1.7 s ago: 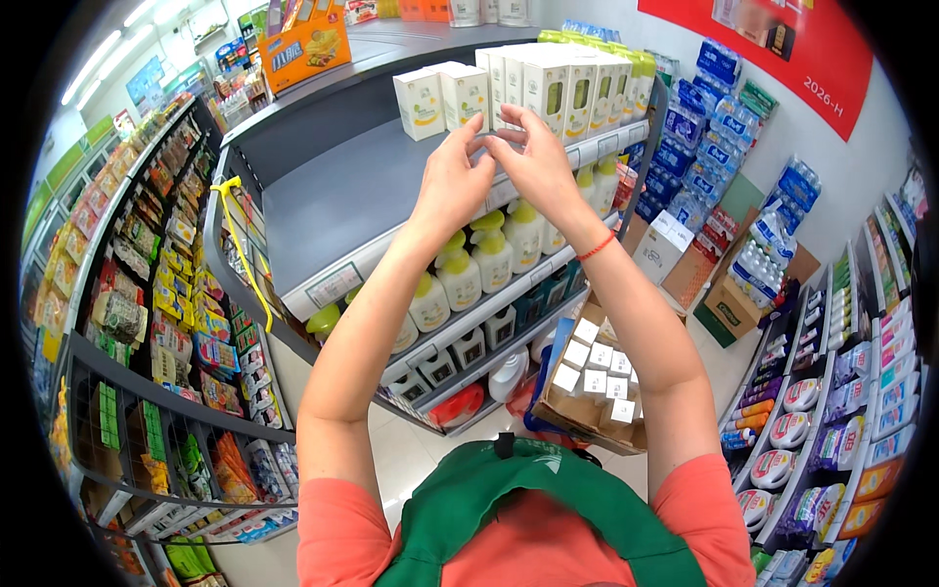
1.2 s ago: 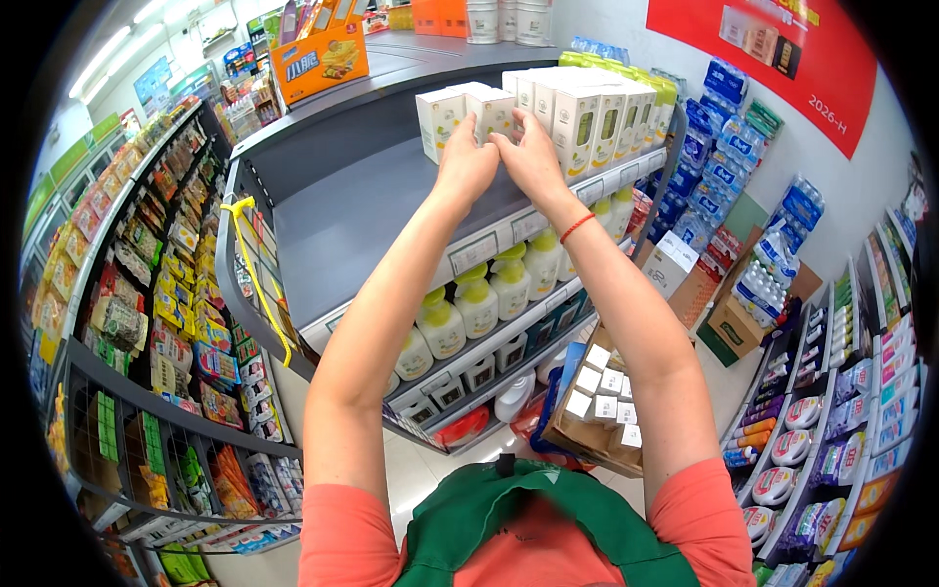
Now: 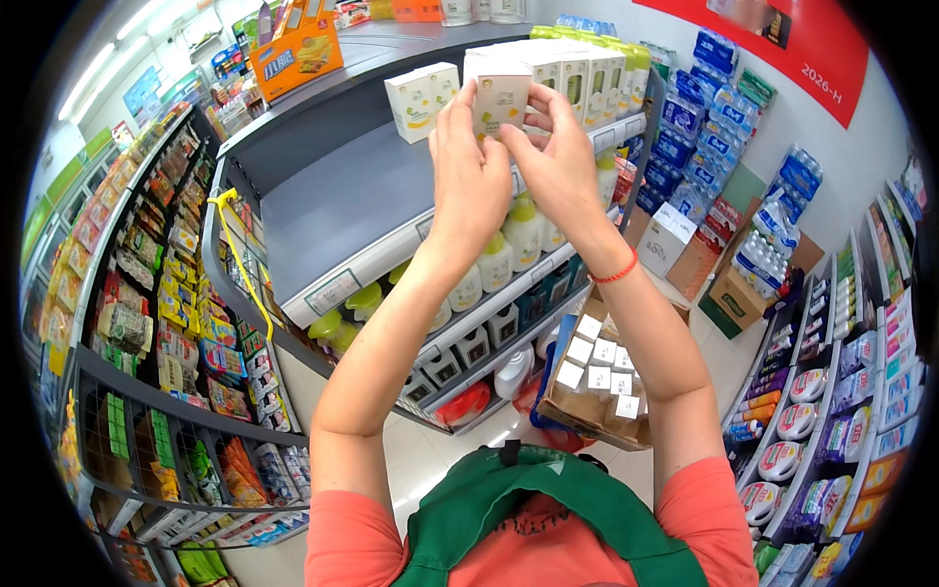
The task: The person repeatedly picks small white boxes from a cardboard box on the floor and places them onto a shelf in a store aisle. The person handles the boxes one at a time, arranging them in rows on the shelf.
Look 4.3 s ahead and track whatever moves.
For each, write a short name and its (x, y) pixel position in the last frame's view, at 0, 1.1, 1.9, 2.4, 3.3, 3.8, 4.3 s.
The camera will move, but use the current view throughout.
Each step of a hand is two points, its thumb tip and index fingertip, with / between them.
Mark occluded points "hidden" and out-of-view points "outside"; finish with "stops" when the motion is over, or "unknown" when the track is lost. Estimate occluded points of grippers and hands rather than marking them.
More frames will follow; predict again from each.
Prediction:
pair of small white boxes: (497, 95) (624, 366) (609, 405) (609, 405) (617, 403) stops
left hand: (485, 141)/(469, 86) (597, 386)/(606, 351) (579, 408)/(584, 393) (581, 409)/(583, 397) (610, 397)/(615, 375) (593, 335)/(599, 299) (518, 219)/(516, 176)
right hand: (503, 127)/(523, 88) (623, 388)/(638, 363) (598, 418)/(607, 404) (598, 420)/(605, 407) (624, 396)/(627, 377) (606, 336)/(605, 308) (533, 215)/(526, 184)

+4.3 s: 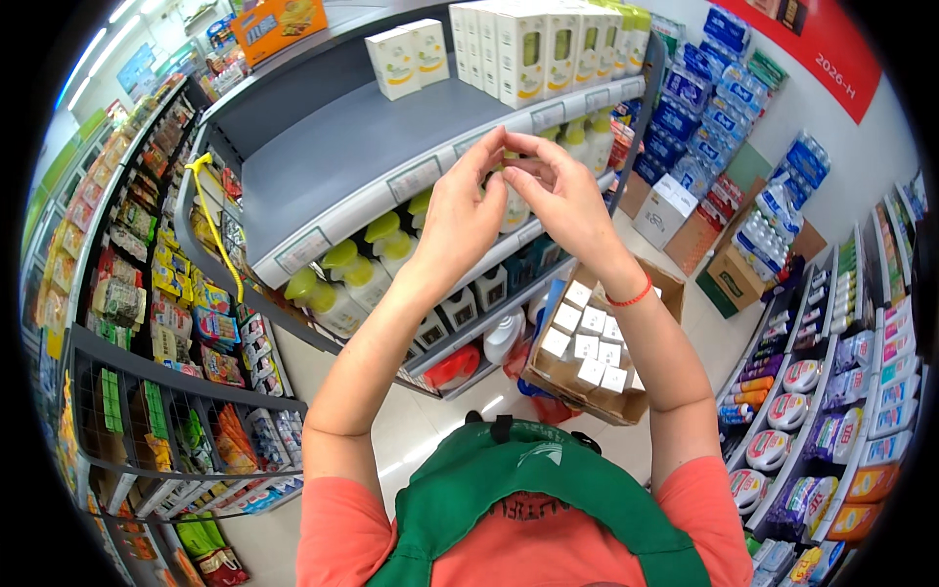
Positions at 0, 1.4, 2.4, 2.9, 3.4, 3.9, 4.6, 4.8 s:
small white box with yellow print: (393, 65) (395, 55) (563, 125) (637, 280) (586, 351) (585, 366) (564, 373) (566, 375)
left hand: (496, 176)/(497, 130) (407, 66)/(400, 50) (554, 182)/(536, 98) (608, 314)/(620, 260) (562, 366)/(577, 336) (561, 375)/(575, 347) (551, 375)/(559, 356) (557, 373)/(566, 353)
right hand: (512, 171)/(507, 139) (407, 68)/(422, 53) (580, 156)/(595, 122) (639, 311)/(656, 279) (584, 373)/(606, 341) (581, 381)/(599, 354) (573, 385)/(579, 371) (574, 381)/(580, 367)

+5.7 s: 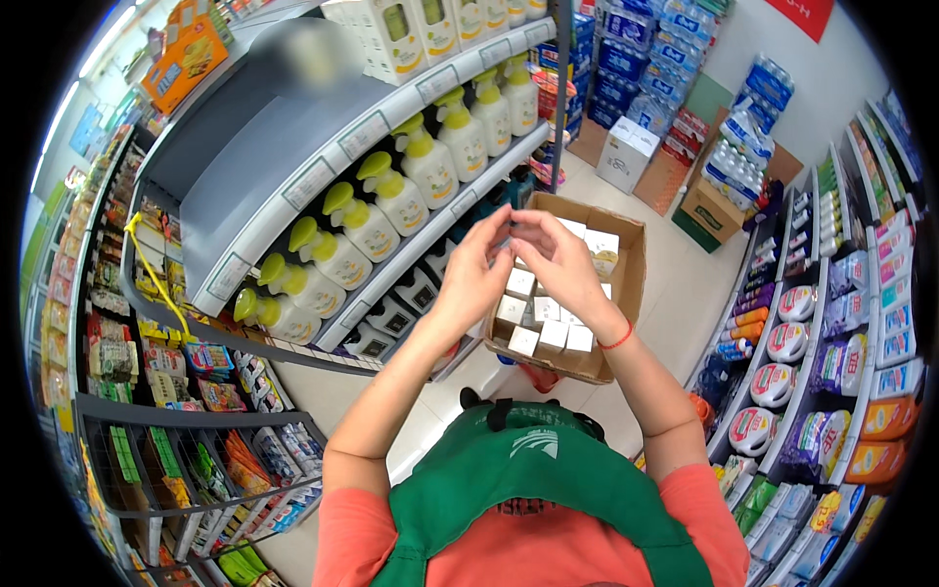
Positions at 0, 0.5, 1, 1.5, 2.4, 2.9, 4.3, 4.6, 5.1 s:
small white box with yellow print: (315, 56) (315, 56) (315, 56) (314, 44) (271, 36) (482, 118) (607, 350) (602, 360) (599, 365)
left hand: (506, 250)/(506, 206) (377, 127)/(371, 89) (313, 73)/(302, 56) (314, 62)/(315, 46) (286, 60)/(265, 38) (484, 177)/(453, 106) (583, 373)/(592, 347) stops
right hand: (517, 244)/(513, 217) (381, 118)/(382, 92) (306, 69)/(336, 36) (312, 60)/(342, 30) (282, 53)/(296, 23) (501, 156)/(511, 111) (602, 375)/(625, 344) (604, 376)/(620, 353) (599, 375)/(603, 355)

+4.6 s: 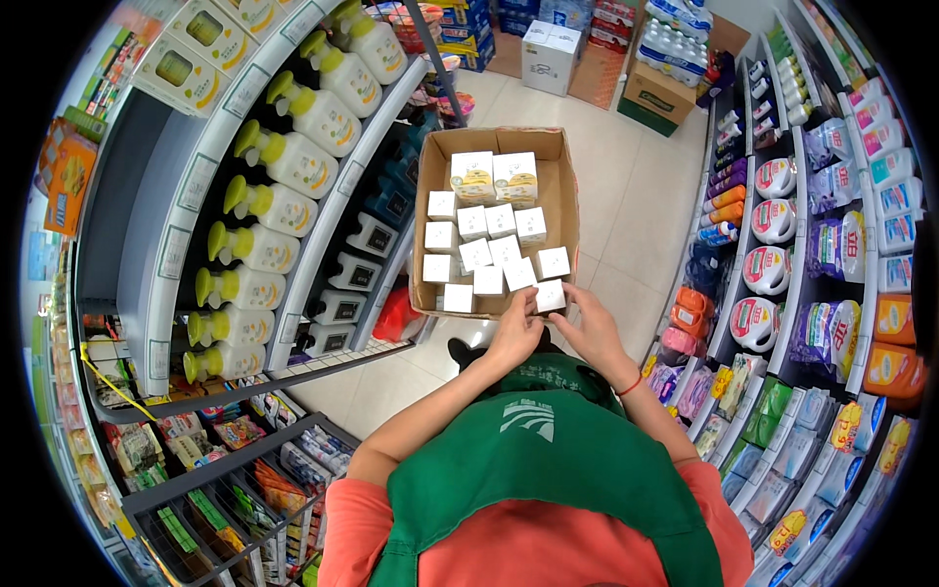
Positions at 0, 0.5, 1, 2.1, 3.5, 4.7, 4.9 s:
small white box with yellow print: (475, 254) (475, 254) (475, 254) (477, 256) (363, 223) (111, 338) (119, 342)
left hand: (536, 318)/(536, 290) (536, 320)/(541, 291) (515, 326)/(516, 296) (473, 270)/(465, 253) (362, 241)/(333, 200) (130, 356)/(101, 350) (138, 355)/(111, 359)
right hand: (554, 317)/(567, 286) (549, 316)/(548, 292) (520, 321)/(517, 299) (499, 260)/(486, 244) (379, 222)/(355, 183) (103, 336)/(88, 309) (110, 337)/(99, 305)

